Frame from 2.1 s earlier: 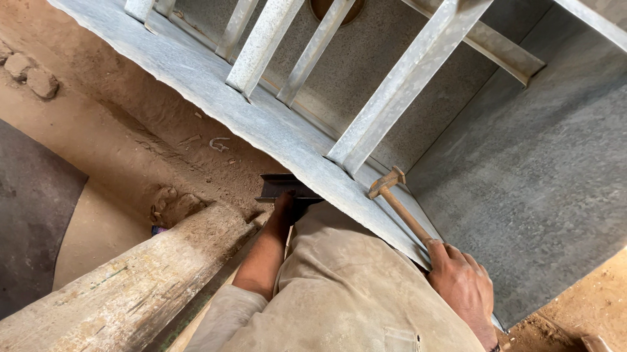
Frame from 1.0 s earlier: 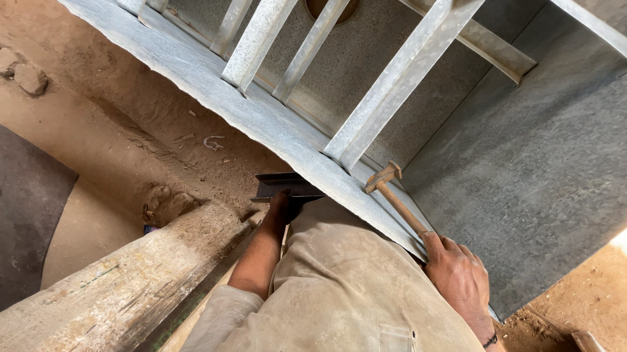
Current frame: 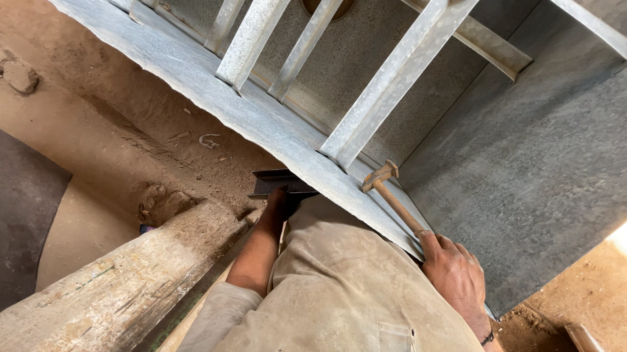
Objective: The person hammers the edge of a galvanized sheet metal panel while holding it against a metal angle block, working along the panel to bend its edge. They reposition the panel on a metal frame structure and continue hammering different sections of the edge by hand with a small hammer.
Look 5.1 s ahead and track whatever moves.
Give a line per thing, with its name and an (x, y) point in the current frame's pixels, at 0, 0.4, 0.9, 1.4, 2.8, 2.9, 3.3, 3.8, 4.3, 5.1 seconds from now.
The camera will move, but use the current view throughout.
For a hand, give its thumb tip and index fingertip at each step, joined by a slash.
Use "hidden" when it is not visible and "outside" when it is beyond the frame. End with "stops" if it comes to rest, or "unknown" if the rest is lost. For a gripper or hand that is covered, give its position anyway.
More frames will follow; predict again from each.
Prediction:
small wooden-handled hammer: (393, 201) (394, 201) (395, 200) (394, 202) (412, 204) (413, 203) (414, 204) (415, 206) (426, 204) (408, 101)
dark steel channel block: (281, 184) (281, 183) (281, 180) (273, 174) (261, 152) (261, 153) (261, 153) (262, 153) (269, 151) (303, 119)
left hand: (288, 178)/(294, 179) (289, 178)/(295, 178) (290, 175)/(296, 175) (281, 168)/(288, 168) (263, 144)/(263, 150) (262, 145)/(263, 152) (262, 147)/(262, 154) (262, 147)/(267, 150) (261, 141)/(271, 143) (265, 120)/(297, 115)
right hand: (423, 255)/(423, 235) (424, 254)/(423, 234) (421, 251)/(425, 233) (400, 246)/(422, 237) (413, 237)/(436, 238) (415, 237)/(438, 237) (417, 239)/(440, 240) (418, 239)/(440, 240) (441, 244)/(459, 236) (425, 166)/(438, 165)

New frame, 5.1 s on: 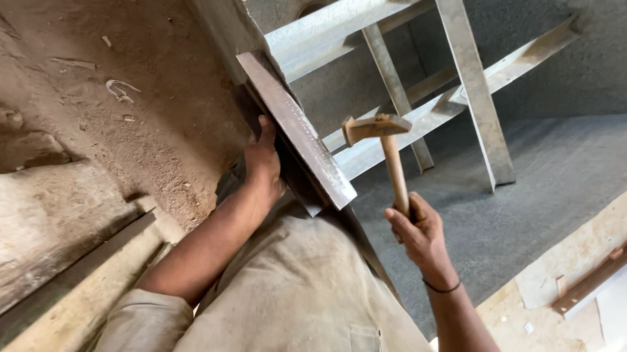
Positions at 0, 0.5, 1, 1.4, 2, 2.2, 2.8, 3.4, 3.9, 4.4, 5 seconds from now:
small wooden-handled hammer: (393, 161) (449, 144) (465, 125) (454, 117) (363, 102) (391, 83) (436, 60) (312, 85) (412, 30) (348, 39) (393, 19)
dark steel channel block: (294, 132) (292, 131) (280, 132) (267, 126) (241, 108) (246, 102) (238, 82) (214, 65) (205, 53) (201, 45) (196, 41)
left hand: (266, 115)/(283, 124) (251, 106)/(276, 106) (242, 104)/(258, 98) (219, 97)/(235, 93) (191, 68)/(221, 68) (196, 66)/(205, 69) (183, 42)/(212, 51) (153, 10)/(195, 9) (141, 1)/(186, 3) outside outside
right hand: (389, 216)/(395, 218) (423, 189)/(425, 193) (408, 172)/(410, 182) (400, 150)/(403, 157) (353, 147)/(362, 155) (358, 135)/(364, 142) (374, 107)/(372, 119) (329, 117)/(341, 123) (347, 80)/(352, 93) (328, 84)/(335, 88) (331, 67)/(336, 77)

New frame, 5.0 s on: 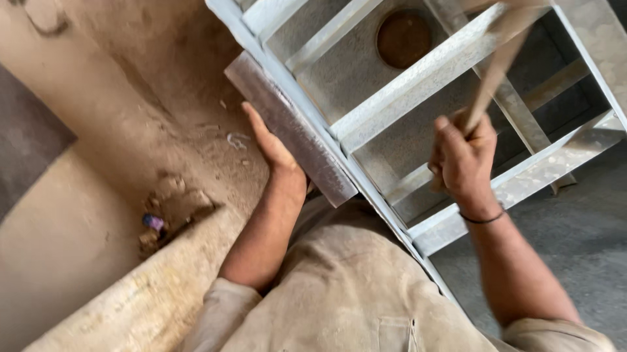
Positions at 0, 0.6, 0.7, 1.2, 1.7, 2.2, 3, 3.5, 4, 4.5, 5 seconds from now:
small wooden-handled hammer: (493, 78) (399, 149) (498, 114) (449, 145) (429, 171) (587, 157) (568, 181) outside (560, 215) (464, 248) (620, 230)
dark steel channel block: (291, 129) (302, 151) (314, 157) (317, 163) (324, 177) (343, 188) (357, 205) (362, 213) (367, 220) (361, 227) (373, 234)
left hand: (238, 111)/(262, 94) (260, 132)/(288, 112) (267, 141)/(287, 126) (274, 152)/(294, 137) (282, 165)/(307, 140) (297, 181)/(318, 159) (316, 197)/(336, 174) (320, 204)/(339, 182) (333, 208)/(357, 184) (338, 205)/(370, 189) (345, 216)/(377, 204)
right hand: (420, 138)/(427, 146) (419, 187)/(424, 189) (438, 174)/(443, 183) (438, 198)/(442, 199) (440, 218)/(449, 221) (480, 212)/(490, 217) (529, 213)/(535, 218) (546, 221)/(536, 232) (511, 250)/(516, 255) (493, 266)/(492, 269) (526, 267)/(526, 271)

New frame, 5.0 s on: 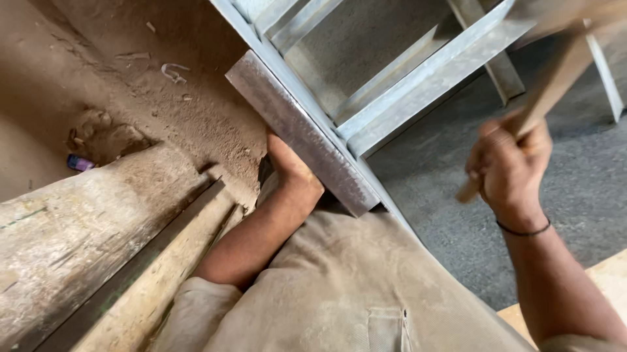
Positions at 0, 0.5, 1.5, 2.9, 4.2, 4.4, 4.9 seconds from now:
small wooden-handled hammer: (549, 88) (443, 118) (441, 8) outside outside outside outside
dark steel channel block: (302, 134) (307, 139) (260, 90) (214, 34) (179, 2) outside outside
left hand: (267, 113)/(304, 99) (273, 111)/(317, 110) (227, 60)/(253, 45) outside outside outside outside
right hand: (456, 150)/(456, 154) (429, 161)/(429, 158) (378, 84)/(388, 89) (342, 38)/(351, 40) outside/(300, 5) outside outside

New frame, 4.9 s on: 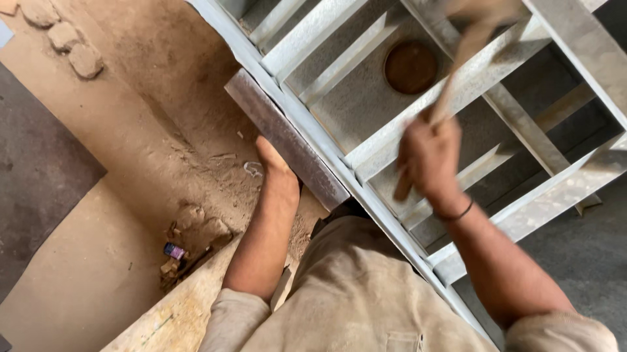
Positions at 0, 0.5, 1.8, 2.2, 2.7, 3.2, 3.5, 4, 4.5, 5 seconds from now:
small wooden-handled hammer: (456, 78) (389, 171) outside outside (510, 309) (444, 224) (372, 131) (337, 76) (347, 94) (343, 106)
dark steel channel block: (286, 139) (305, 158) (398, 250) (404, 260) (407, 265) (329, 241) (288, 261) (308, 262) (287, 185) (243, 6)
left hand: (259, 123)/(281, 109) (286, 142)/(309, 131) (374, 235)/(397, 223) (381, 244)/(407, 231) (386, 246)/(413, 235) (308, 225)/(329, 215) (274, 238)/(294, 232) (308, 249)/(311, 258) (283, 160)/(287, 165) (311, 10)/outside
right hand: (402, 133)/(406, 145) (411, 203)/(421, 204) (550, 316)/(564, 321) (571, 342)/(585, 349) outside (460, 269)/(457, 235) (372, 174)/(381, 146) (349, 112)/(354, 90) (356, 123)/(362, 108) (356, 143)/(359, 123)

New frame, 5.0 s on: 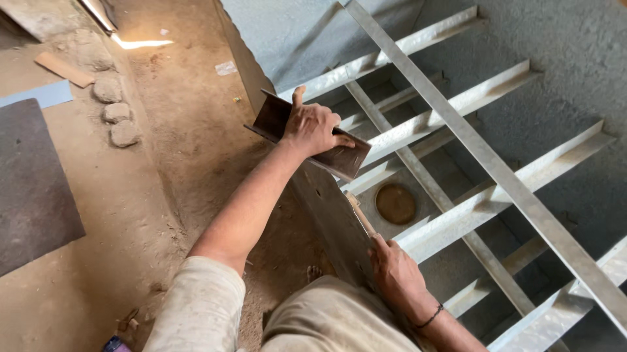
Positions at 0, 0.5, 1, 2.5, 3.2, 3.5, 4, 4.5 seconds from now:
small wooden-handled hammer: (363, 220) (364, 198) hidden (347, 179) (342, 176) (341, 175) (342, 179) (358, 174)
dark steel channel block: (308, 135) (318, 140) (349, 134) (322, 138) (317, 137) (316, 136) (315, 137) (311, 136)
left hand: (357, 149)/(329, 131) (360, 145)/(342, 133) (378, 132)/(365, 121) (357, 127)/(339, 119) (351, 126)/(334, 118) (350, 126)/(332, 120) stops
right hand: (371, 253)/(374, 236) (357, 225)/(367, 213) (368, 197)/(378, 198) (347, 190)/(356, 190) (340, 191)/(350, 192) (338, 189)/(347, 192) (336, 191)/(347, 193) (342, 184)/(357, 182)

